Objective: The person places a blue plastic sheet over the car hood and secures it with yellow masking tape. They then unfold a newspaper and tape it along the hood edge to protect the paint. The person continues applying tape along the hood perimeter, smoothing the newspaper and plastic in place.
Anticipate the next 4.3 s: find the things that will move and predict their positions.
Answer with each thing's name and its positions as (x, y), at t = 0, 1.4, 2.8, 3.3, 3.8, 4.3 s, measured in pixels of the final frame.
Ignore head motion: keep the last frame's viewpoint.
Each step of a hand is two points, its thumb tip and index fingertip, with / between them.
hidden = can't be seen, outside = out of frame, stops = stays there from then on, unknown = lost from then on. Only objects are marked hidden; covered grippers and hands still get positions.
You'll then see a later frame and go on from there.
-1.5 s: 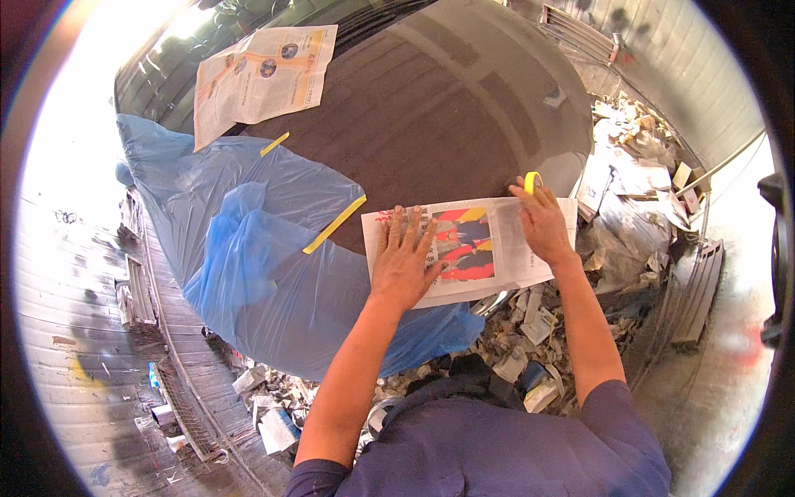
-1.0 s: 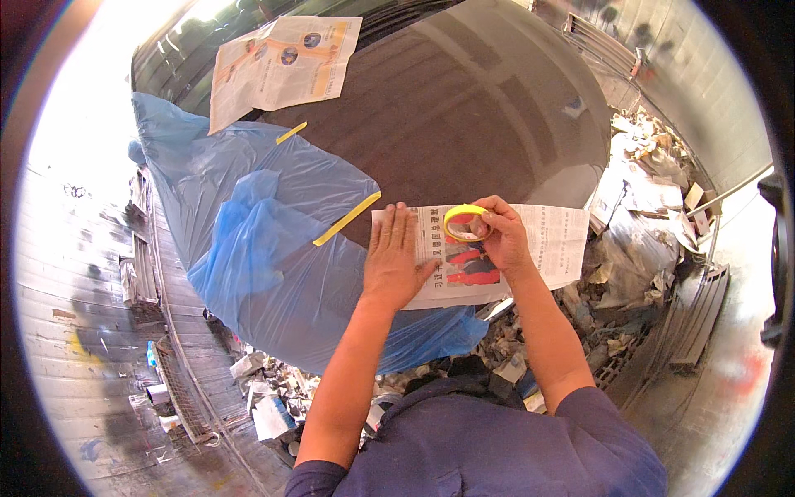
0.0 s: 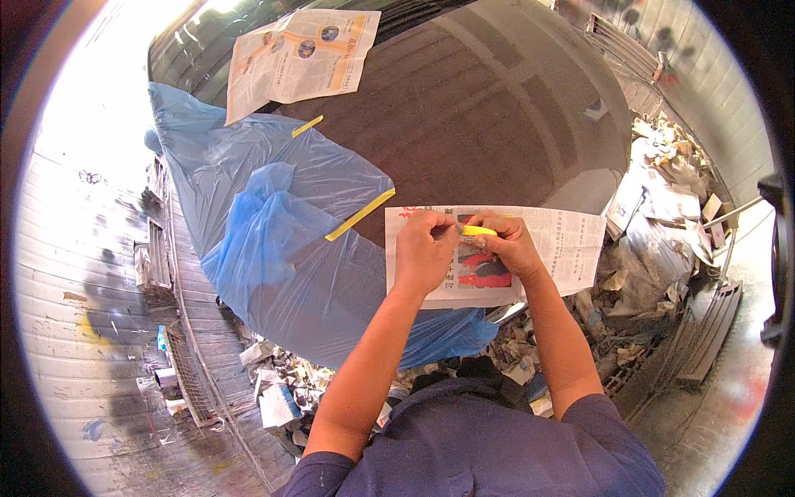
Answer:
yellow masking tape roll: (477, 232) (471, 218) (614, 223) (600, 222) (606, 226) (629, 263)
folded newspaper with red photo: (493, 255) (493, 255) (513, 250) (514, 250) (504, 251) (495, 252)
left hand: (454, 230)/(449, 228) (387, 205)/(379, 207) (434, 253)/(412, 207) (432, 255)/(411, 209) unknown
right hand: (474, 240)/(470, 238) (487, 204)/(482, 208) (603, 215)/(611, 223) (594, 216)/(599, 221) (606, 221)/(600, 219) (592, 208)/(584, 213)

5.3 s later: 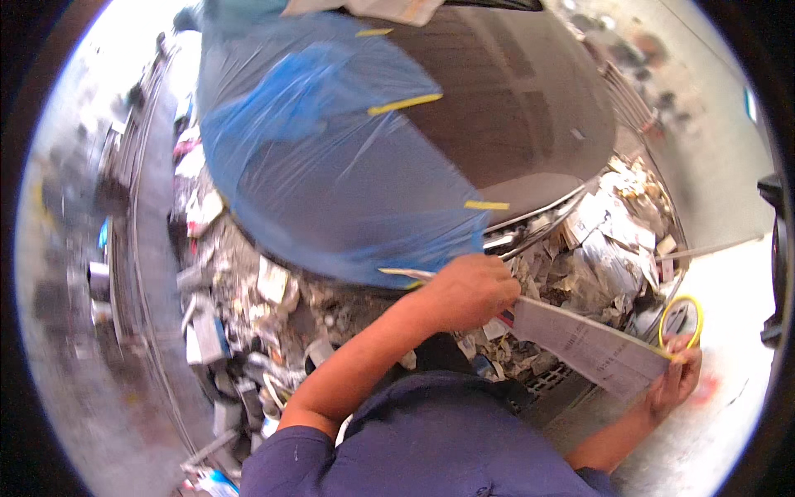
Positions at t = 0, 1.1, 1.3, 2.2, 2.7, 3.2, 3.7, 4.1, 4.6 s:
yellow masking tape roll: (681, 327) (447, 302) (438, 298) (381, 309) (402, 308) (411, 309) (416, 308) (424, 307) (424, 311)
folded newspaper with red photo: (547, 329) (386, 330) (374, 321) (365, 310) (365, 314) (375, 316) (377, 317) (372, 310) (389, 316)
left hand: (505, 302)/(503, 295) (343, 344)/(339, 341) (333, 333)/(330, 330) (341, 300)/(338, 299) (328, 305)/(325, 302) (336, 310)/(333, 307) (336, 310)/(333, 306) (328, 299)/(323, 297) (359, 301)/(358, 294)
right hand: (672, 359)/(672, 361) (454, 322)/(453, 316) (445, 316)/(443, 311) (393, 329)/(392, 325) (410, 325)/(411, 322) (417, 326)/(417, 323) (422, 323)/(423, 320) (428, 323)/(430, 320) (428, 328)/(433, 325)

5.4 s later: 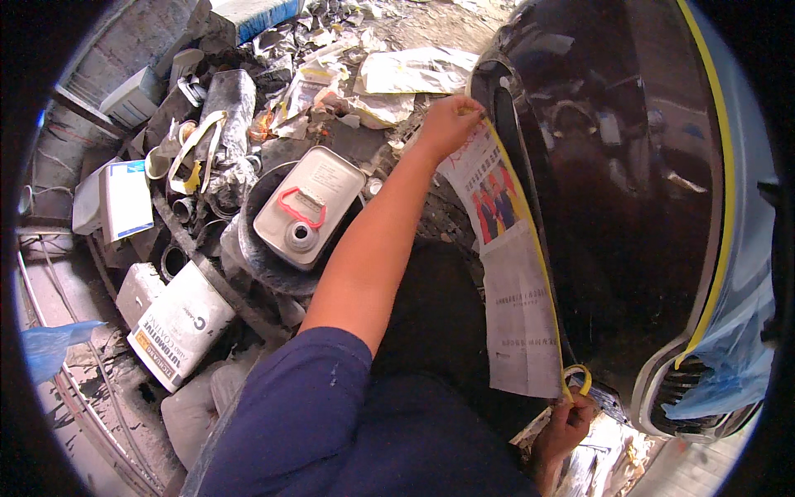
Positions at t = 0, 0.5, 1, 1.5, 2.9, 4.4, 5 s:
yellow masking tape roll: (575, 381) (538, 378) (536, 376) (543, 375) (545, 379) (538, 364) (539, 362)
folded newspaper with red photo: (511, 248) (504, 235) (495, 235) (503, 232) (505, 230) (497, 240) (495, 234)
left hand: (478, 115)/(478, 113) (500, 97)/(497, 95) (492, 96)/(489, 94) (499, 96)/(497, 93) (505, 97)/(488, 79) (523, 190)/(518, 150) (540, 301)/(533, 244)
right hand: (564, 394)/(566, 394) (547, 368)/(545, 372) (530, 382)/(531, 384) (539, 377)/(540, 378) (551, 373)/(549, 376) (554, 351)/(552, 354) (556, 345)/(553, 349)

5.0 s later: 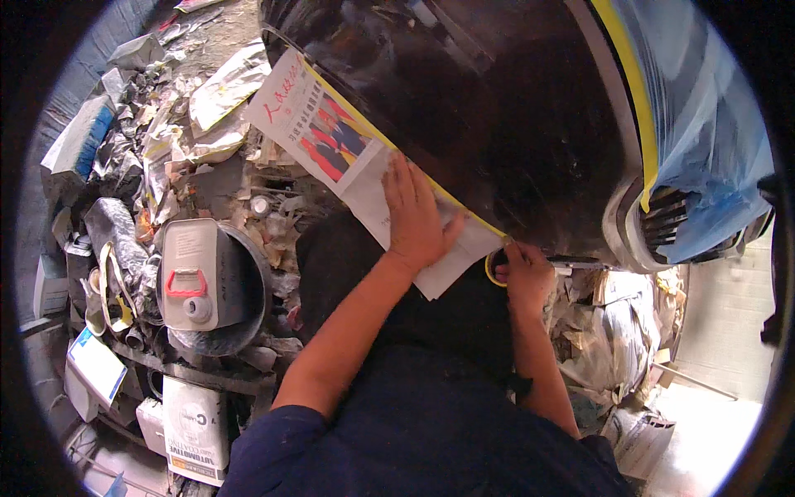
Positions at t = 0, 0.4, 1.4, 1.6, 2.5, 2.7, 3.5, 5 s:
yellow masking tape roll: (501, 267) (506, 271) (479, 291) (447, 275) hidden hidden (416, 262) (418, 242)
folded newspaper with red photo: (373, 178) (373, 173) (374, 167) (371, 167) (373, 165) (370, 169) (381, 160) (378, 149)
left hand: (459, 211)/(410, 163) (468, 217)/(416, 166) (324, 87)/(308, 68) (311, 98)/(276, 78) (320, 133)/(304, 120) (308, 126)/(294, 119) (344, 124)/(341, 119) (314, 110)/(294, 102)
right hand: (507, 241)/(508, 246) (516, 243)/(515, 261) (479, 279)/(478, 285) (433, 272)/(430, 250) (358, 209)/(361, 159) (363, 201)/(367, 148) (395, 271)/(393, 227) (411, 219)/(419, 184)

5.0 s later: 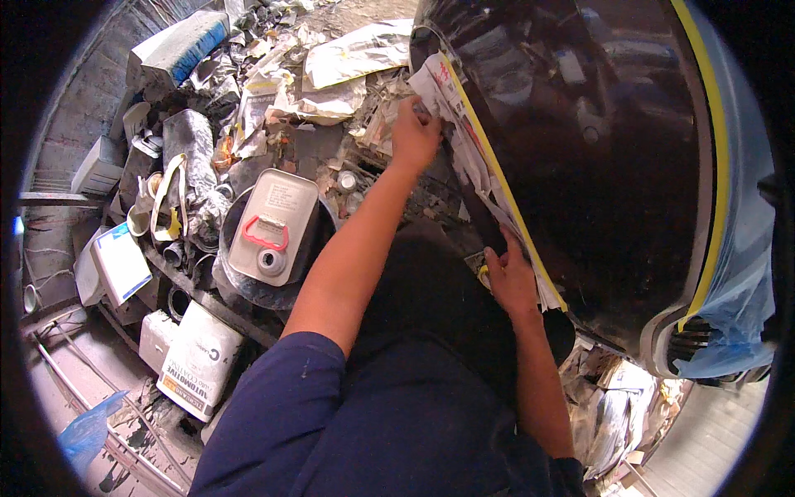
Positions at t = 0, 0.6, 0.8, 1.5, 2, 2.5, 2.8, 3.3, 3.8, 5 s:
yellow masking tape roll: (486, 276) (478, 276) (477, 272) (472, 257) (456, 205) (447, 195) (446, 191) (446, 180) (448, 173) hidden
folded newspaper with red photo: (484, 180) (490, 179) (496, 182) (489, 173) (489, 164) (488, 168) (487, 163) (487, 163) (483, 162) (489, 155)
left hand: (439, 119)/(422, 102) (458, 159)/(449, 131) (481, 159)/(471, 122) (451, 87)/(451, 70) (442, 53)/(446, 75) (402, 93)/(407, 102) (431, 168)/(429, 171) (430, 168)/(424, 164) (435, 155)/(432, 152) (444, 96)/(449, 79)
right hand: (489, 253)/(506, 225) (473, 247)/(491, 240) (472, 244)/(488, 242) (471, 226)/(486, 210) (438, 196)/(466, 150) (448, 171)/(461, 147) (453, 174)/(463, 144) (448, 179)/(460, 138) (451, 169)/(454, 148) (465, 176)/(470, 144)

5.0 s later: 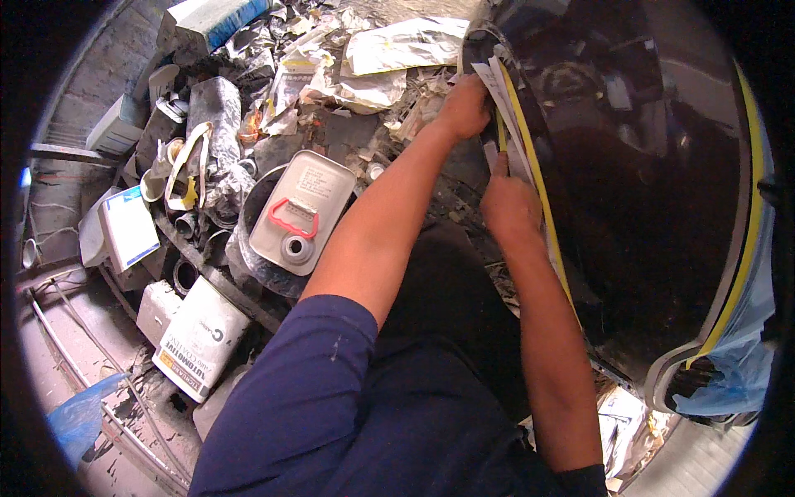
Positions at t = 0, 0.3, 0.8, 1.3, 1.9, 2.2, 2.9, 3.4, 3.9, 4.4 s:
folded newspaper with red photo: (524, 168) (525, 163) (525, 163) (525, 163) (526, 165) (524, 164) (526, 175) (528, 198) (532, 200) (534, 205)
left hand: (487, 101)/(494, 85) (489, 102)/(496, 85) (492, 104)/(498, 86) (498, 102)/(502, 91) (498, 101)/(500, 88) (502, 95)/(495, 82) (499, 143)/(501, 106) (500, 137)/(502, 103) (498, 135)/(499, 102) (494, 138)/(494, 107)
right hand: (499, 186)/(507, 154) (500, 180)/(513, 154) (501, 179)/(515, 152) (501, 175)/(512, 154) (503, 182)/(513, 154) (503, 184)/(514, 154) (497, 181)/(510, 156) (492, 236)/(504, 211) (520, 271)/(527, 221) (525, 264)/(531, 224)

